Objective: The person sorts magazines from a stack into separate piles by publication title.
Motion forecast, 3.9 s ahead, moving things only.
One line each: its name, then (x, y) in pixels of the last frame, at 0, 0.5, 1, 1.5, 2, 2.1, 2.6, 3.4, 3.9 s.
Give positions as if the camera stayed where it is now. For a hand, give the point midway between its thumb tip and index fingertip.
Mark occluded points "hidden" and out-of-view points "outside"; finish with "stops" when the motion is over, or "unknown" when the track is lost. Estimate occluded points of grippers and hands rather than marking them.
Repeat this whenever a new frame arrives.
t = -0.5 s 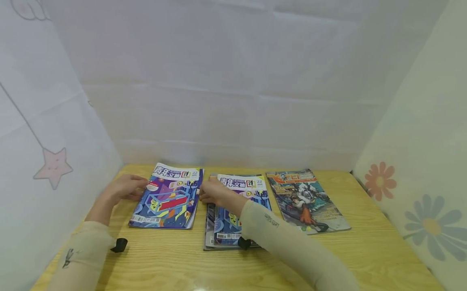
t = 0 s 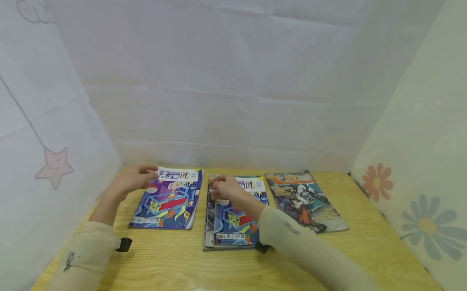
purple illustrated magazine: (242, 209) (242, 209) (242, 209) (242, 209) (246, 210) (246, 209) (247, 210) (250, 203) (246, 198)
left hand: (153, 172) (181, 179) (203, 191) (209, 196) (211, 198) (213, 198) (218, 202) (219, 194) (212, 190)
right hand: (206, 183) (232, 184) (255, 193) (262, 207) (263, 211) (263, 211) (265, 212) (269, 196) (269, 192)

